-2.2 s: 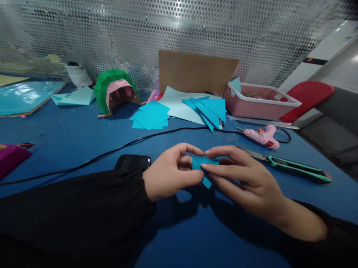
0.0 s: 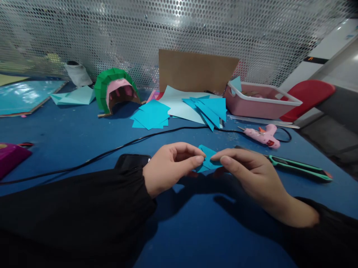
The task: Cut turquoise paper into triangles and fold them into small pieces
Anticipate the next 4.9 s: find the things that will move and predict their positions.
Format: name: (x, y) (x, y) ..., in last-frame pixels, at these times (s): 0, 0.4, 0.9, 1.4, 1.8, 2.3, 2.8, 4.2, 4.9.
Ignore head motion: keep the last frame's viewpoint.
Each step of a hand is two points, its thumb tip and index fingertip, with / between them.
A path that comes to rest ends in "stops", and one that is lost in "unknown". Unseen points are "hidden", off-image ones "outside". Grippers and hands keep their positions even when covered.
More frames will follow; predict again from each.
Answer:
small folded turquoise paper piece: (208, 160) (206, 169) (205, 167) (198, 165) (200, 167) (209, 162) (205, 165) (202, 170) (200, 163)
left hand: (208, 156)/(202, 158) (211, 174)/(208, 159) (209, 171)/(206, 159) (203, 165)/(203, 161) (205, 172)/(205, 157) (203, 162)/(200, 152) (203, 165)/(201, 154) (203, 169)/(200, 157) (212, 172)/(207, 154)
right hand: (218, 160)/(214, 163) (214, 163)/(210, 161) (213, 161)/(210, 159) (209, 169)/(205, 164) (213, 163)/(204, 161) (222, 156)/(218, 164) (209, 163)/(212, 173) (211, 168)/(209, 158) (209, 171)/(206, 167)

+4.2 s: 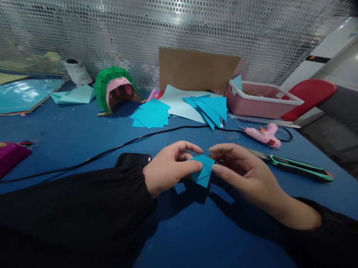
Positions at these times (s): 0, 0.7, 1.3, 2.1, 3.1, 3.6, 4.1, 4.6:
small folded turquoise paper piece: (203, 169) (201, 162) (204, 173) (204, 171) (204, 167) (212, 169) (211, 171) (205, 170)
left hand: (205, 168)/(202, 156) (214, 171)/(208, 153) (215, 173)/(209, 162) (212, 172)/(211, 164) (208, 163)/(208, 156) (212, 174)/(206, 161) (215, 175)/(208, 163) (212, 170)/(204, 165)
right hand: (212, 167)/(211, 157) (211, 170)/(208, 166) (213, 164)/(215, 170) (211, 171)/(216, 175) (217, 160)/(213, 167) (215, 157)/(220, 172) (214, 159)/(221, 182) (207, 179)/(209, 178)

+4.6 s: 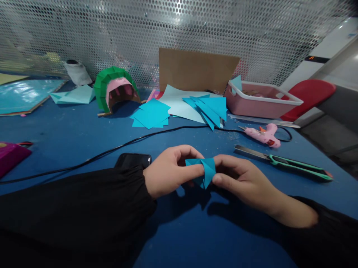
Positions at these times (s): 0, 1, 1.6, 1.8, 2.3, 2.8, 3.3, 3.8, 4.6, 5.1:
small folded turquoise paper piece: (204, 170) (207, 167) (203, 163) (203, 165) (206, 182) (203, 176) (200, 168) (198, 165) (199, 168) (200, 172)
left hand: (211, 171)/(203, 165) (208, 169)/(210, 156) (210, 172)/(206, 156) (210, 175)/(207, 158) (210, 189)/(212, 168) (209, 168)/(204, 155) (201, 155)/(200, 154) (209, 166)/(199, 150) (209, 173)/(201, 153) (210, 179)/(206, 155)
right hand: (207, 180)/(209, 178) (212, 163)/(220, 176) (211, 170)/(219, 176) (212, 171)/(221, 179) (222, 158)/(224, 167) (213, 167)/(204, 166) (215, 167)/(211, 171) (213, 168)/(209, 171) (208, 166)/(211, 175) (209, 174)/(211, 178)

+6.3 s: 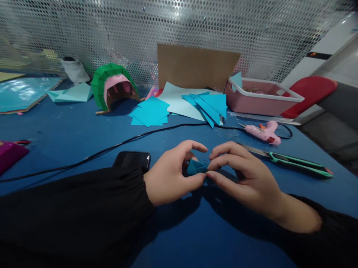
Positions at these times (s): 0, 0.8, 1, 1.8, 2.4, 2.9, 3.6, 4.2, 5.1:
small folded turquoise paper piece: (197, 169) (204, 167) (204, 164) (207, 155) (212, 157) (212, 157) (219, 169) (212, 170) (215, 168)
left hand: (207, 177)/(208, 153) (209, 174)/(209, 149) (205, 168)/(205, 146) (214, 155)/(208, 143) (214, 163)/(206, 164) (208, 155)/(205, 157) (221, 169)/(207, 158) (214, 172)/(199, 154) (211, 170)/(207, 166)
right hand: (212, 171)/(212, 173) (213, 163)/(213, 165) (216, 161)/(209, 161) (219, 156)/(205, 154) (217, 160)/(219, 166) (232, 151)/(215, 165) (222, 169)/(217, 174) (210, 170)/(204, 156) (220, 165)/(226, 162)

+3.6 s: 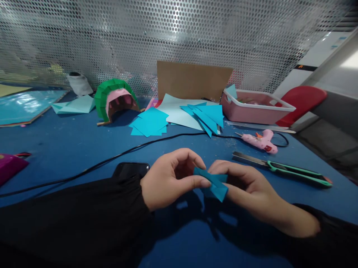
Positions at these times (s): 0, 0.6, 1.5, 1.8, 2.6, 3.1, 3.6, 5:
small folded turquoise paper piece: (213, 184) (208, 184) (210, 183) (212, 182) (210, 187) (212, 170) (213, 178) (202, 172)
left hand: (215, 184)/(203, 172) (209, 186)/(195, 168) (206, 184)/(202, 180) (206, 183)/(206, 182) (215, 182)/(202, 160) (207, 177)/(202, 160) (209, 178)/(201, 180) (204, 180)/(201, 183)
right hand: (216, 184)/(212, 188) (206, 184)/(201, 170) (214, 181)/(219, 177) (216, 181)/(213, 188) (216, 191)/(208, 184) (213, 178)/(215, 177) (213, 172)/(221, 166) (213, 175)/(216, 177)

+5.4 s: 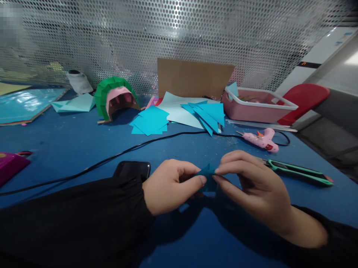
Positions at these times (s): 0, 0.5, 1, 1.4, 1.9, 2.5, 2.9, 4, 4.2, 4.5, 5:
small folded turquoise paper piece: (208, 176) (207, 174) (208, 185) (207, 187) (208, 184) (208, 183) (206, 183) (206, 168) (205, 166) (204, 171) (201, 168)
left hand: (208, 181)/(206, 191) (207, 182)/(206, 194) (210, 182)/(213, 194) (206, 180)/(211, 196) (205, 181)/(203, 195) (202, 188)/(199, 202) (205, 178)/(198, 193) (203, 169)/(203, 156) (200, 164)/(201, 157) (199, 166)/(198, 165) (201, 163)/(200, 160)
right hand: (219, 176)/(217, 177) (216, 178)/(212, 178) (223, 181)/(208, 183) (222, 182)/(210, 186) (223, 187)/(213, 189) (211, 185)/(220, 196) (214, 177)/(216, 186) (220, 171)/(215, 158) (217, 172)/(214, 157) (217, 177)/(211, 172) (213, 177)/(205, 179)

